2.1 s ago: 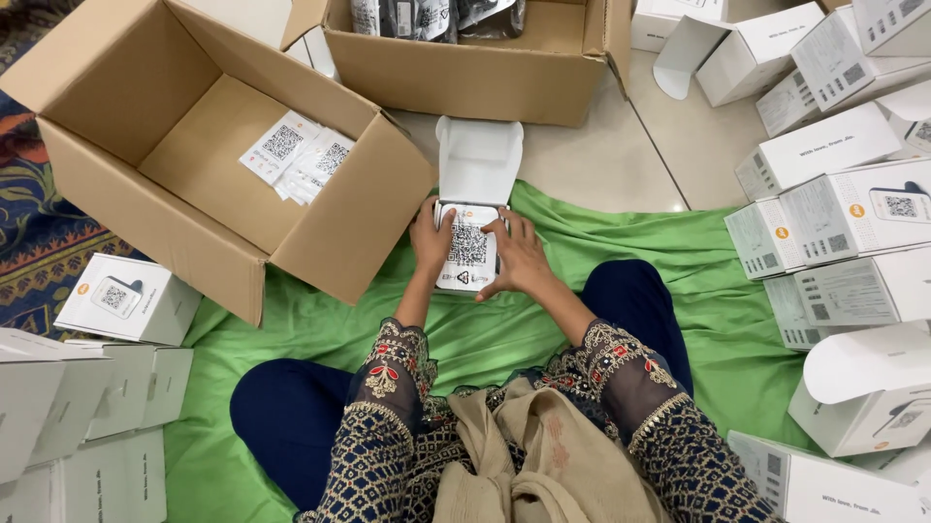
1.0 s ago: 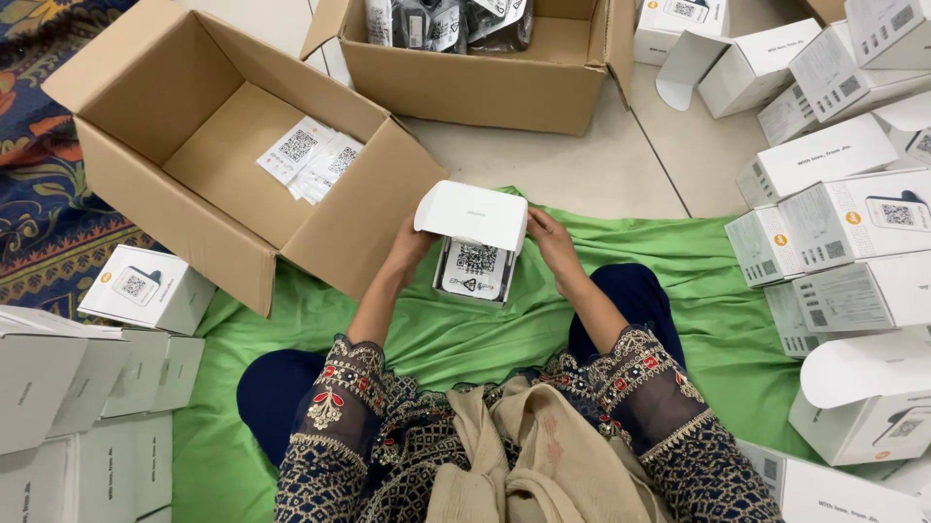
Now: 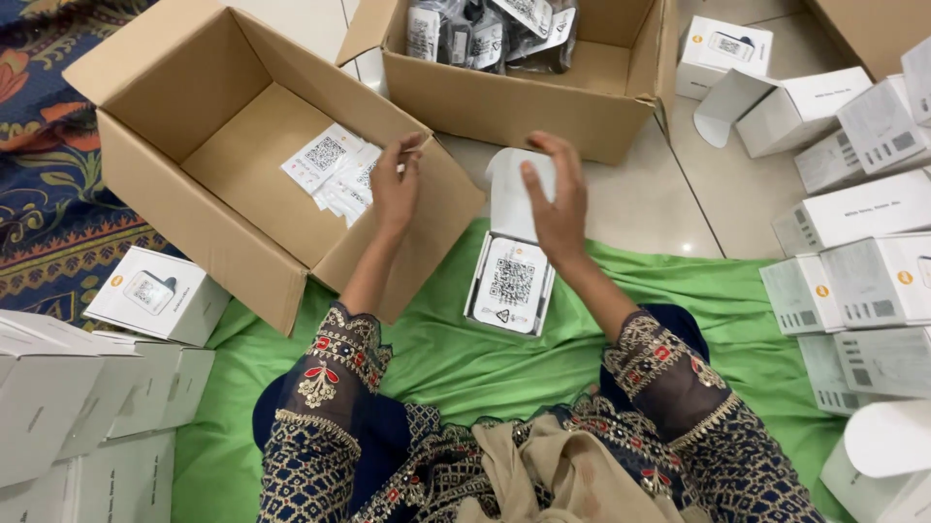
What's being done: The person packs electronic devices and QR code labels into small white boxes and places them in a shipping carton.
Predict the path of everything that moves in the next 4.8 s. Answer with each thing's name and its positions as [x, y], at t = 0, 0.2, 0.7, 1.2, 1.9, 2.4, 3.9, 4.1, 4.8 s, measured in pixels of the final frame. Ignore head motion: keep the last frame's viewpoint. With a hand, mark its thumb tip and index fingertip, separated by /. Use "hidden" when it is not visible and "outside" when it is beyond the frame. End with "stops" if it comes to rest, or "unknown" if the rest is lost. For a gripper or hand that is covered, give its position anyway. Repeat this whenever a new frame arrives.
QR code label: [365, 174] [365, 174] [381, 176] [325, 102] [534, 233] [522, 234] [527, 249] [525, 251] hidden
left hand: [414, 157]/[415, 135] [348, 172]/[341, 158] [375, 204]/[348, 166] [294, 109]/[292, 118] [514, 219]/[524, 214] [499, 226]/[512, 216] [493, 244]/[502, 242] [493, 248]/[501, 248] [531, 240]/[525, 216]
right hand: [526, 164]/[534, 139] [380, 189]/[379, 166] [363, 216]/[379, 217] [373, 200]/[379, 169] [545, 253]/[551, 246] [540, 254]/[548, 250] [542, 254]/[546, 249] [542, 259]/[544, 250] [562, 235]/[558, 237]

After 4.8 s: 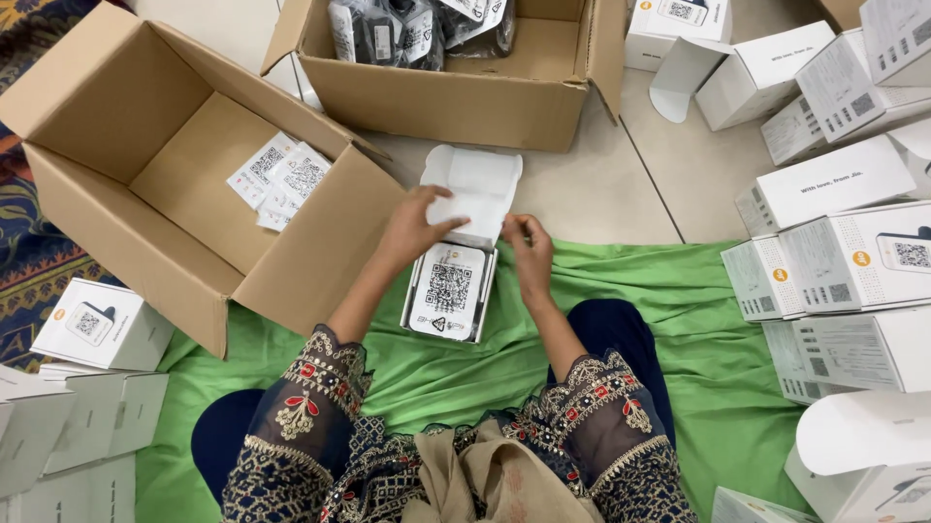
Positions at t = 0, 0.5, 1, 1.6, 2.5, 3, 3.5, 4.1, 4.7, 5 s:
white product box: [449, 288] [467, 299] [455, 282] [454, 288] [457, 291] [457, 290] [457, 293] [468, 297] [476, 298] [474, 288]
bagged device with QR code: [448, 291] [465, 304] [456, 285] [454, 316] [457, 319] [457, 321] [455, 329] hidden hidden hidden
left hand: [464, 235]/[456, 210] [427, 193]/[451, 210] [408, 218]/[424, 201] [419, 263]/[420, 237] [387, 225]/[420, 222] [412, 231]/[435, 237] [419, 240]/[437, 244] [454, 278]/[438, 239] [437, 300]/[444, 289] [435, 268]/[434, 261]
right hand: [497, 226]/[497, 228] [549, 227]/[518, 222] [520, 217]/[504, 210] [507, 230]/[492, 235] [511, 232]/[506, 243] [503, 237]/[506, 244] [501, 248]/[496, 242] [483, 281]/[504, 238] [508, 288]/[519, 286] [516, 249]/[509, 253]

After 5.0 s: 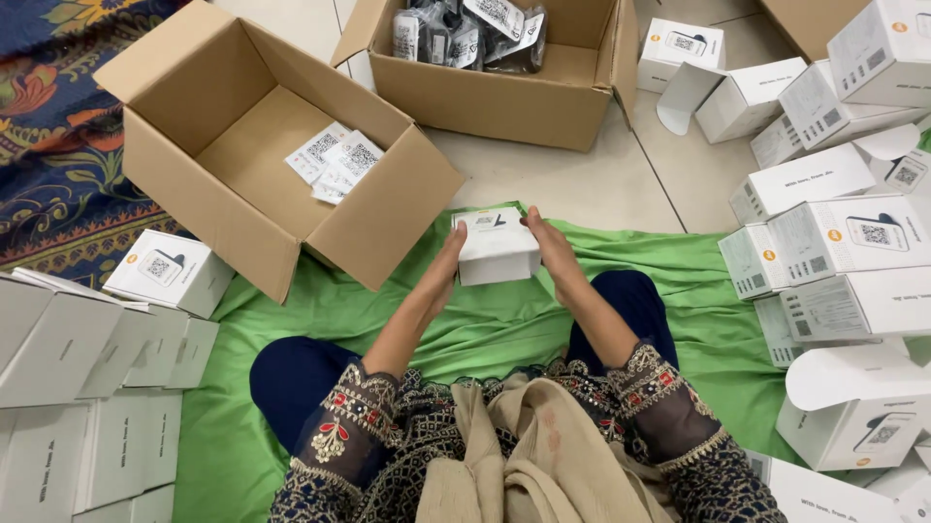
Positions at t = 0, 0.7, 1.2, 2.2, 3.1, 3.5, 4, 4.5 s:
white product box: [495, 244] [489, 225] [483, 212] stops
left hand: [460, 227]/[453, 231] [451, 183]/[451, 192] [464, 220]/[447, 187] [469, 174]/[467, 177] [471, 177]/[467, 183] [468, 177]/[466, 183] [476, 191]/[466, 179] [481, 226]/[455, 169]
right hand: [534, 212]/[523, 224] [519, 177]/[509, 191] [502, 220]/[507, 185] [473, 187]/[471, 161] [480, 232]/[473, 178] [483, 232]/[472, 176] [482, 236]/[474, 171] [485, 239]/[468, 168]

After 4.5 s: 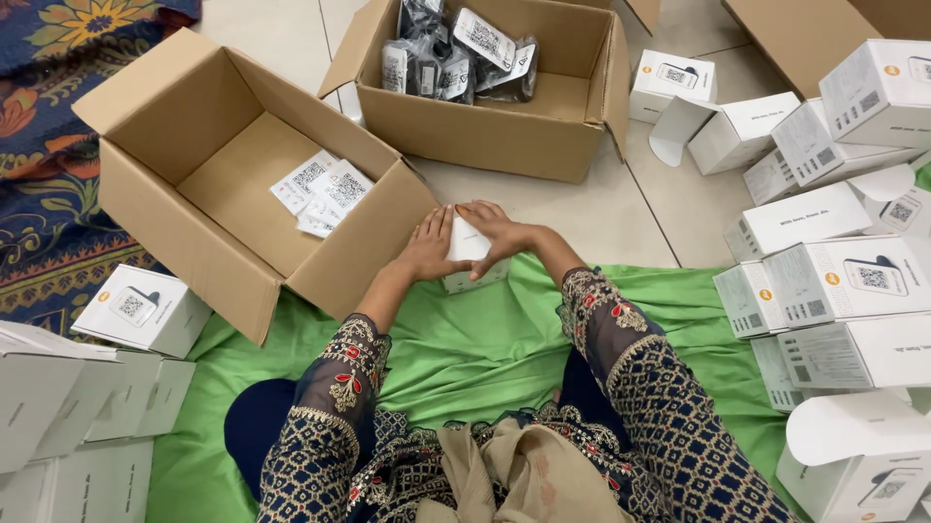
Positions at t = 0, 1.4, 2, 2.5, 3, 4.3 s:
white product box: [474, 250] [471, 255] [470, 282] [464, 285] [468, 282] [47, 298]
left hand: [473, 266]/[447, 206] [468, 280]/[448, 223] [459, 327]/[456, 275] [452, 290]/[437, 253] [460, 283]/[437, 266] [84, 305]/[16, 297]
right hand: [477, 281]/[460, 207] [486, 276]/[459, 220] [468, 340]/[469, 276] [483, 272]/[496, 237] [475, 285]/[517, 269] [92, 299]/[96, 256]

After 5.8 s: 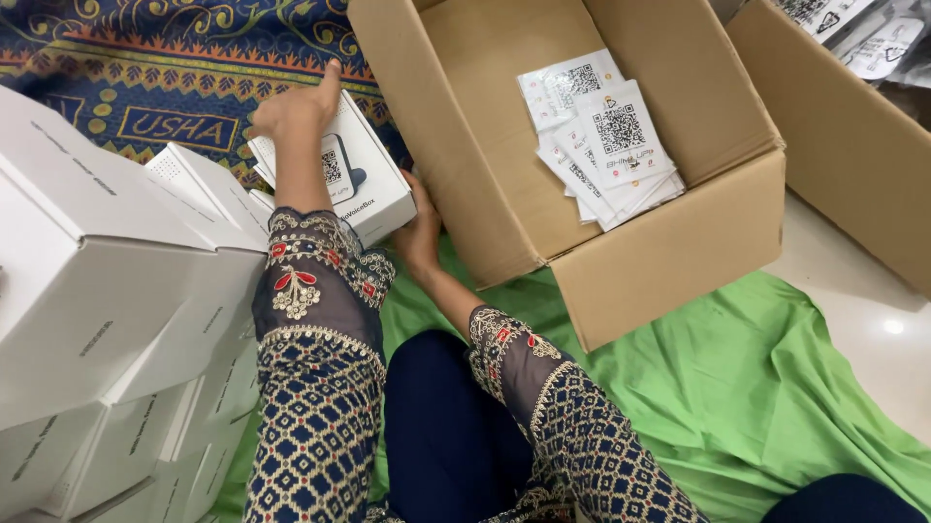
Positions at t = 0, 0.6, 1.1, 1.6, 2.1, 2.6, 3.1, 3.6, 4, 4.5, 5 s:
white product box: [337, 171] [363, 159] [361, 168] [338, 196] [322, 180] [379, 203] stops
white product box: outside outside outside outside outside outside outside outside outside [671, 404] [683, 391]
left hand: [331, 61]/[299, 102] [328, 61]/[296, 116] [329, 69]/[295, 102] [300, 99]/[286, 118] [408, 135]/[386, 124] [790, 272]/[812, 255] outside outside outside [612, 331]/[623, 317] [661, 384]/[644, 329]
right hand: [394, 206]/[405, 168] [424, 183]/[421, 153] [424, 199]/[434, 146] [401, 238]/[416, 170] [383, 215]/[415, 174] [718, 347]/[751, 312] outside outside outside [692, 477]/[746, 418] [706, 445]/[690, 437]

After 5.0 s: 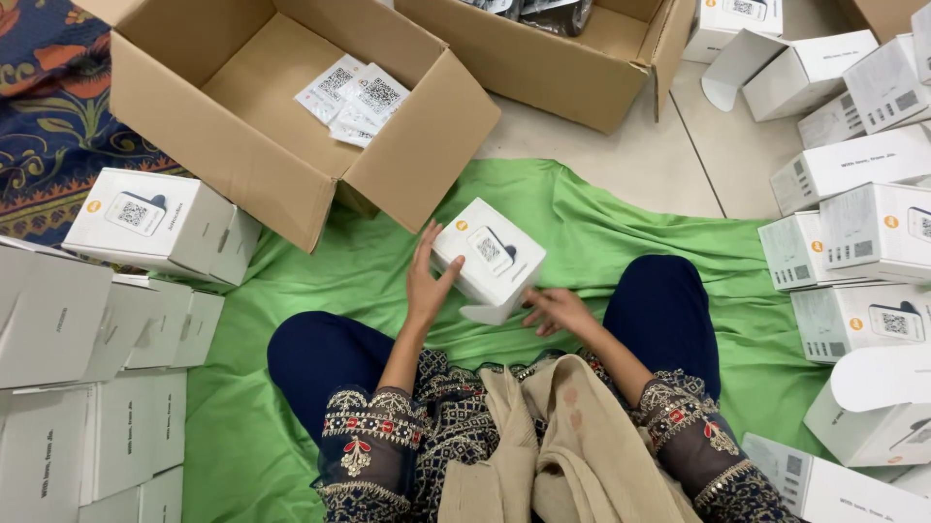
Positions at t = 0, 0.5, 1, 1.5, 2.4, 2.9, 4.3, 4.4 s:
white product box: [487, 257] [477, 252] [474, 240] [478, 239] [499, 246] [501, 263] [491, 254] [488, 255]
left hand: [461, 257]/[439, 227] [446, 253]/[422, 235] [439, 252]/[427, 234] [434, 249]/[433, 233] [461, 268]/[454, 231] [474, 266]/[458, 243] [470, 248]/[447, 216] [473, 237]/[451, 203]
right hand: [531, 290]/[532, 296] [511, 310]/[490, 250] [491, 274]/[500, 224] [499, 309]/[472, 258] [516, 185]/[517, 178] [507, 215]/[504, 213] [489, 225]/[493, 169] [507, 184]/[514, 127]

